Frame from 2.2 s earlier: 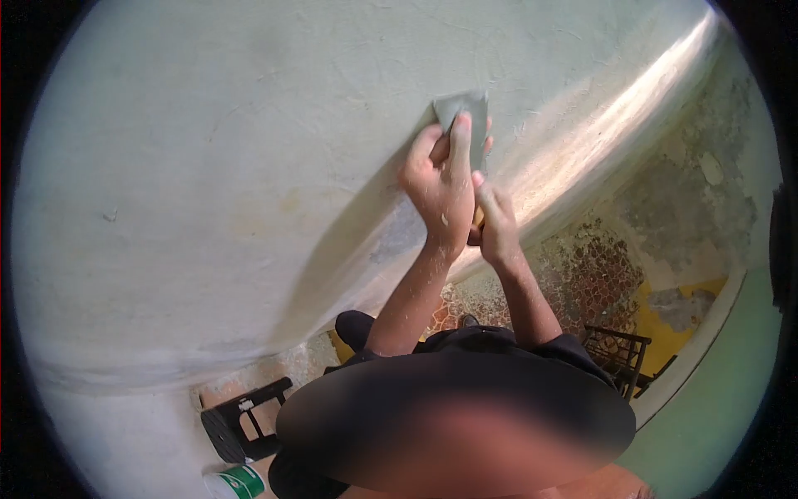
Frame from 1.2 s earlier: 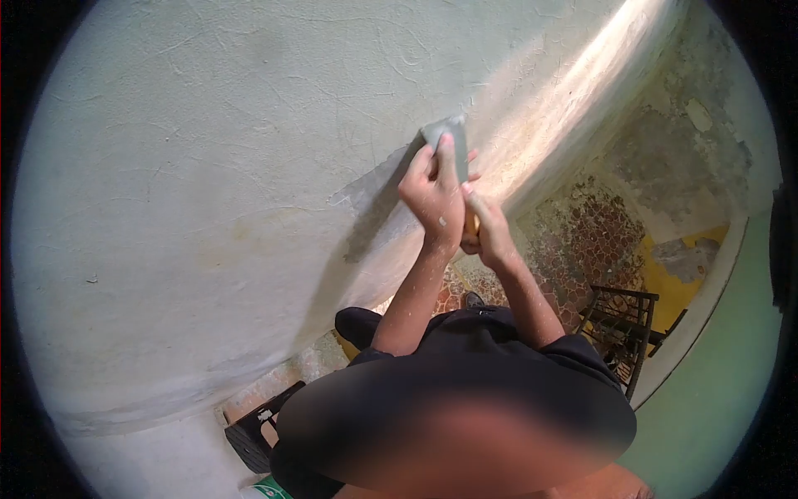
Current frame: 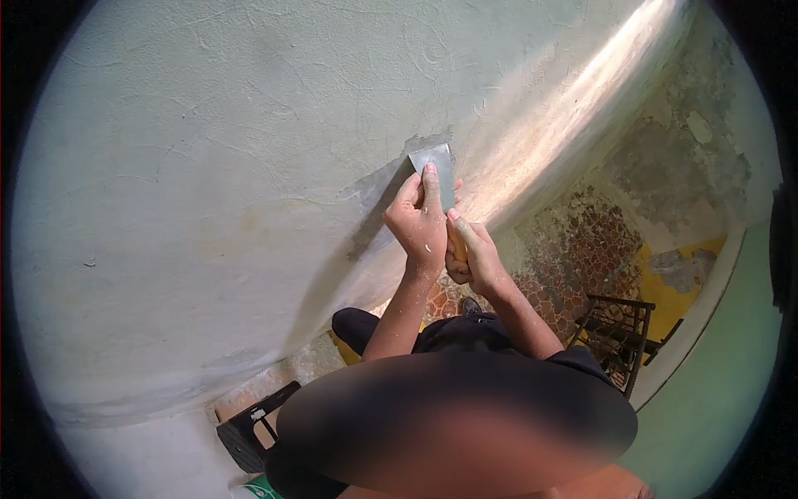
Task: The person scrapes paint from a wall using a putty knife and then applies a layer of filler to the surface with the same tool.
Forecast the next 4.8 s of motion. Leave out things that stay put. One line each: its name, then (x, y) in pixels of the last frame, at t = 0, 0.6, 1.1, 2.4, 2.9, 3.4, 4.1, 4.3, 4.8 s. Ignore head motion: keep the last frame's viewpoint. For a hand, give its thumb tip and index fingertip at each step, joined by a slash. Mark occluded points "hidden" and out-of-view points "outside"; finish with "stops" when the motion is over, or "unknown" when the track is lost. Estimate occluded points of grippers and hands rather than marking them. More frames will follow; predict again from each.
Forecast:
metal putty knife with orange handle: (445, 200) (499, 107) (452, 195) (432, 196) (436, 208) (430, 199) (424, 216) (418, 216) (410, 221)
left hand: (430, 167)/(446, 178) (494, 70)/(501, 90) (439, 158)/(447, 179) (408, 162)/(423, 174) (413, 174)/(431, 186) (403, 166)/(424, 176) (400, 180)/(420, 193) (394, 184)/(414, 192) (381, 188)/(402, 191)
right hand: (454, 209)/(448, 241) (505, 123)/(474, 140) (460, 202)/(452, 236) (439, 203)/(437, 238) (445, 210)/(441, 240) (440, 201)/(443, 240) (434, 217)/(434, 251) (430, 219)/(431, 253) (420, 225)/(416, 251)

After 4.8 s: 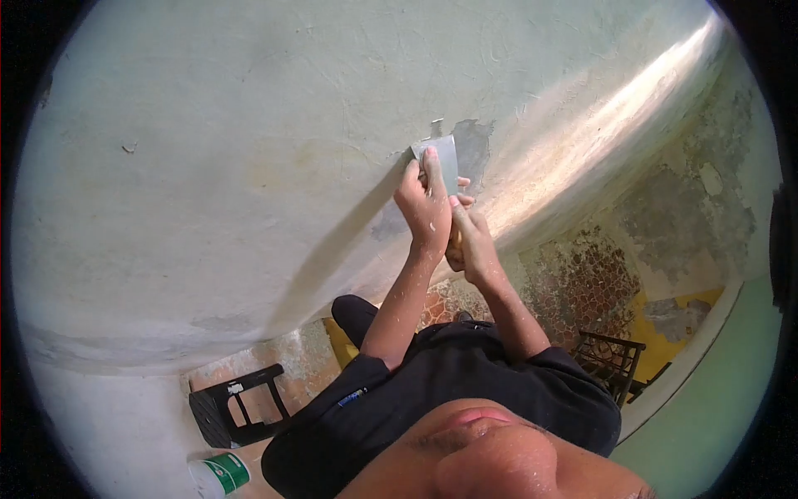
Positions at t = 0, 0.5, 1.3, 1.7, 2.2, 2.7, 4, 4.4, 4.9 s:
metal putty knife with orange handle: (449, 192) (442, 194) (431, 217) (426, 224) (428, 219) (429, 218) (430, 204) (432, 189) (503, 286)
left hand: (432, 153)/(447, 164) (422, 153)/(438, 168) (413, 185)/(430, 193) (412, 194)/(425, 203) (413, 188)/(427, 197) (412, 186)/(430, 198) (411, 173)/(429, 185) (414, 155)/(434, 173) (445, 291)/(435, 280)
right hand: (455, 199)/(447, 224) (449, 200)/(442, 231) (440, 221)/(437, 251) (432, 229)/(424, 259) (432, 223)/(415, 249) (433, 221)/(418, 238) (431, 211)/(420, 218) (436, 195)/(423, 214) (504, 283)/(512, 294)

